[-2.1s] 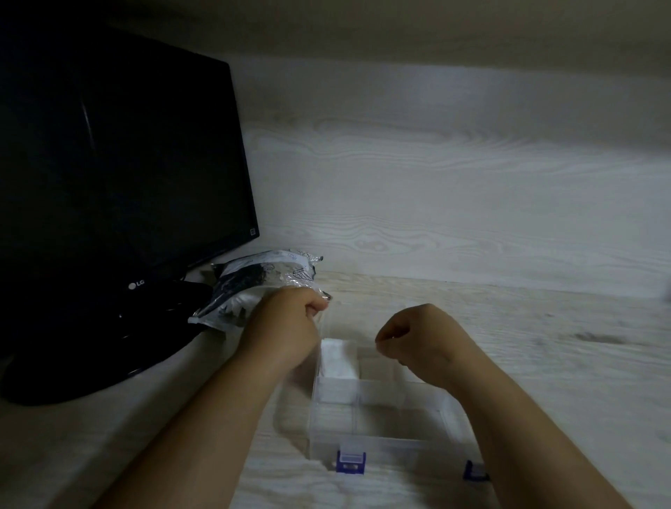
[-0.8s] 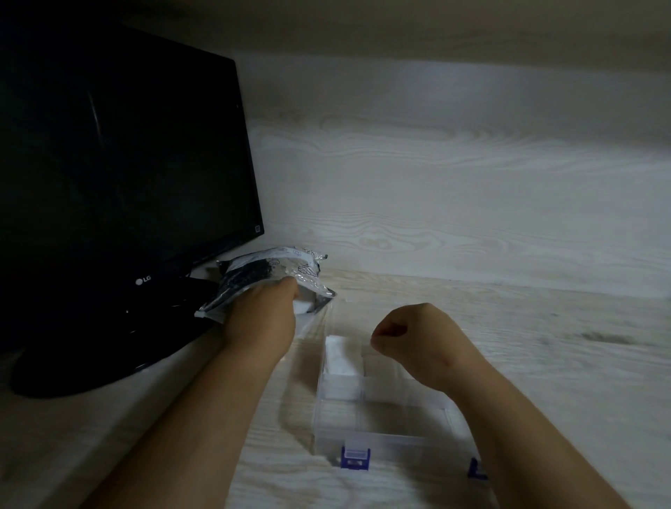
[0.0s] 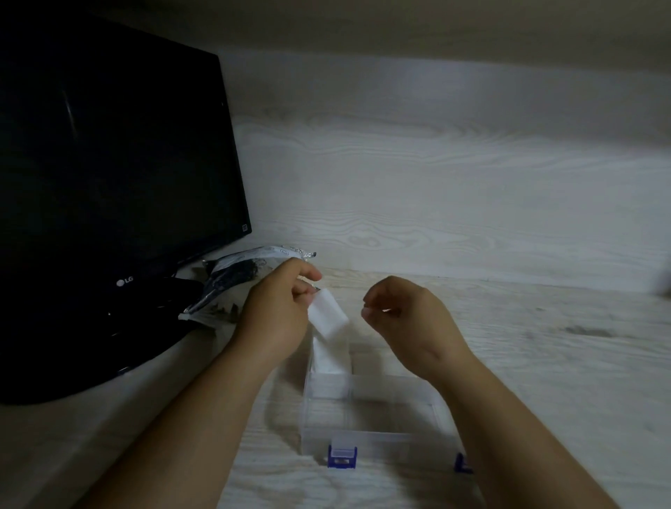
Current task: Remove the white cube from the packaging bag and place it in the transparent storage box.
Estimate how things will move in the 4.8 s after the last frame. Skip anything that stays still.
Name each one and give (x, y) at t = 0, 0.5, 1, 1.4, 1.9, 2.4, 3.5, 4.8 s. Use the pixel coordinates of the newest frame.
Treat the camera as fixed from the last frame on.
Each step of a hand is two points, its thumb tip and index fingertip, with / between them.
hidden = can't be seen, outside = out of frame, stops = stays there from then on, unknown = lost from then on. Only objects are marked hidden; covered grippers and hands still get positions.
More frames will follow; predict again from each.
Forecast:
white square pad stack: (328, 314) (358, 306) (368, 324) (369, 334) (369, 356) (368, 368) (368, 380) (368, 380)
left hand: (305, 292)/(322, 282) (349, 306)/(341, 294) (354, 316)/(366, 308) (357, 319)/(360, 318) (354, 350)/(368, 347) (365, 358)/(365, 352) (298, 327)/(294, 298) (288, 288)/(303, 273)
right hand: (363, 305)/(365, 303) (371, 321)/(386, 312) (388, 332)/(387, 325) (387, 341)/(384, 334) (381, 358)/(378, 352) (374, 369)/(368, 364) (372, 321)/(364, 333) (370, 315)/(364, 325)

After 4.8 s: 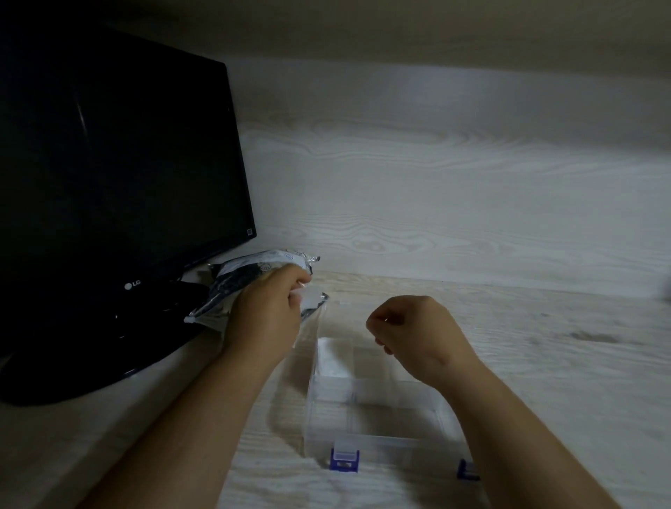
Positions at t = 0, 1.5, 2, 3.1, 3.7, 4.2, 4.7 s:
white square pad stack: (308, 297) (364, 310) (369, 332) (370, 370) (372, 383) stops
left hand: (293, 292)/(307, 277) (348, 314)/(351, 274) (362, 324)/(358, 319) (372, 359)/(370, 356) (279, 298)/(298, 299) (293, 334)/(293, 312) (296, 302)/(303, 289)
right hand: (374, 319)/(367, 329) (366, 320)/(377, 313) (386, 336)/(385, 330) (374, 369)/(370, 365) (372, 327)/(364, 333) (370, 326)/(364, 334) (375, 320)/(369, 328)

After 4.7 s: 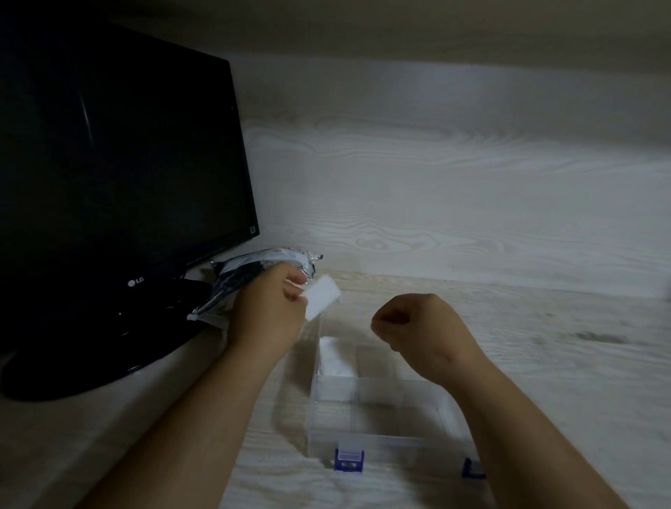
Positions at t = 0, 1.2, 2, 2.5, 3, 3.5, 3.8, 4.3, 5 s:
white square pad stack: (320, 297) (376, 347) (375, 362) (373, 370) (371, 377) stops
left hand: (299, 300)/(306, 287) (370, 335)/(372, 326) (368, 348)/(377, 341) (374, 359)/(373, 351) (327, 323)/(322, 325) (275, 334)/(266, 317) (279, 331)/(269, 316) (266, 312)/(268, 289) (270, 327)/(279, 316)
right hand: (379, 318)/(372, 327) (385, 342)/(387, 336) (386, 363)/(380, 359) (379, 373)/(372, 367) (375, 350)/(372, 350) (372, 347)/(373, 353) (369, 341)/(376, 354) (368, 337)/(377, 354) (367, 335)/(378, 352)

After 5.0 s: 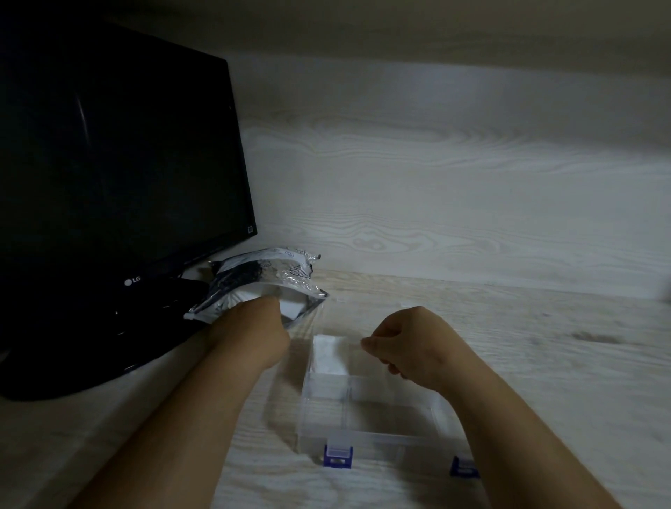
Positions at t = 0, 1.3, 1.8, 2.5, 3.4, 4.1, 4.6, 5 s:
white square pad stack: hidden (353, 315) (370, 338) (368, 364) (367, 373) stops
left hand: (267, 327)/(276, 316) (334, 315)/(344, 310) (361, 327)/(360, 326) (367, 360)/(368, 342) (277, 324)/(271, 310) (247, 326)/(247, 315) (252, 323)/(252, 311) (251, 322)/(252, 309)
right hand: (364, 334)/(375, 352) (366, 312)/(380, 313) (384, 329)/(383, 327) (382, 369)/(370, 358) (374, 339)/(370, 345) (374, 333)/(371, 343) stops

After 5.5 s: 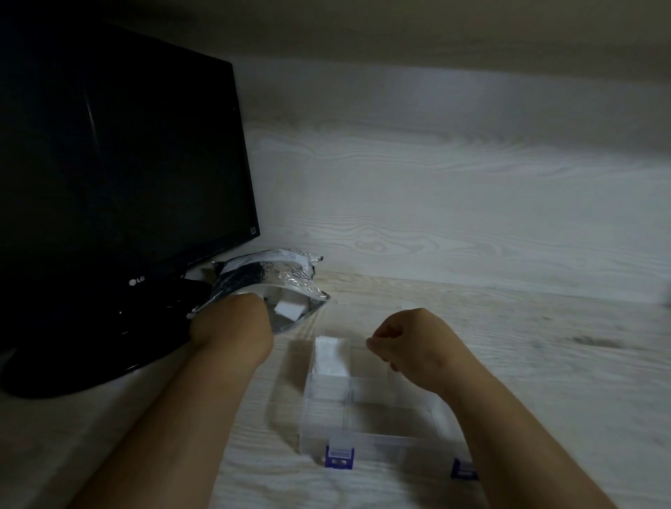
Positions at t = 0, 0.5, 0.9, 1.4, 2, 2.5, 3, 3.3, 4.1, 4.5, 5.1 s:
white square pad stack: hidden (295, 300) (347, 306) (372, 314) (373, 321) (356, 306) (358, 306) (359, 311) (371, 343) (371, 359) (368, 364)
left hand: (247, 325)/(246, 309) (279, 291)/(283, 286) (328, 305)/(330, 297) (334, 323)/(348, 301) (351, 324)/(363, 301) (341, 316)/(344, 286) (345, 324)/(348, 285) (344, 326)/(352, 287) (362, 332)/(365, 332) (361, 347)/(367, 345) (366, 363)/(366, 347)
right hand: (369, 335)/(371, 345) (373, 331)/(374, 343) (368, 310)/(372, 309) (385, 302)/(380, 298) (375, 303)/(383, 295) (369, 317)/(381, 303) (380, 313)/(383, 313) (374, 315)/(384, 313) (385, 344)/(384, 339) (381, 363)/(382, 359) (375, 374)/(369, 355)

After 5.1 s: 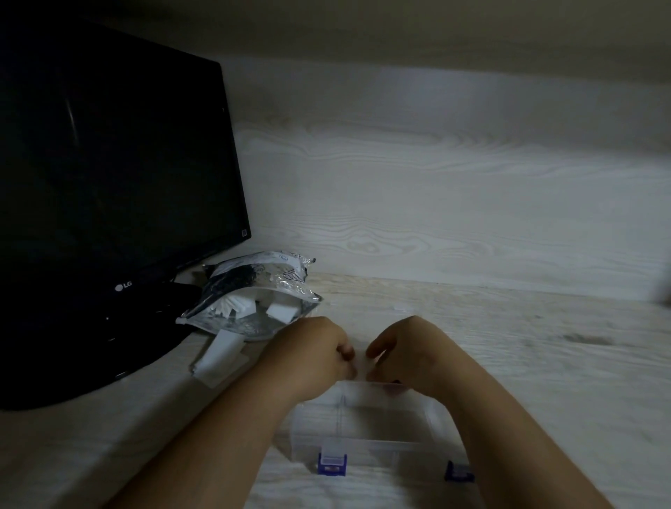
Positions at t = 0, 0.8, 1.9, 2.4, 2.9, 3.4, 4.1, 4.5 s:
white square pad stack: (218, 358) (218, 358) hidden hidden (308, 310) (340, 314) (363, 351) (360, 359)
left hand: (359, 366)/(360, 350) (337, 330)/(336, 331) (278, 347)/(276, 342) (268, 335)/(278, 326) (295, 304)/(303, 303) (325, 315)/(328, 297) (355, 343)/(360, 325) (351, 360)/(359, 333)
right hand: (368, 376)/(363, 357) (366, 348)/(365, 347) (360, 348)/(363, 346) (361, 347)/(363, 346) (373, 326)/(371, 331) (372, 318)/(376, 315) (373, 344)/(373, 343) (367, 365)/(368, 344)

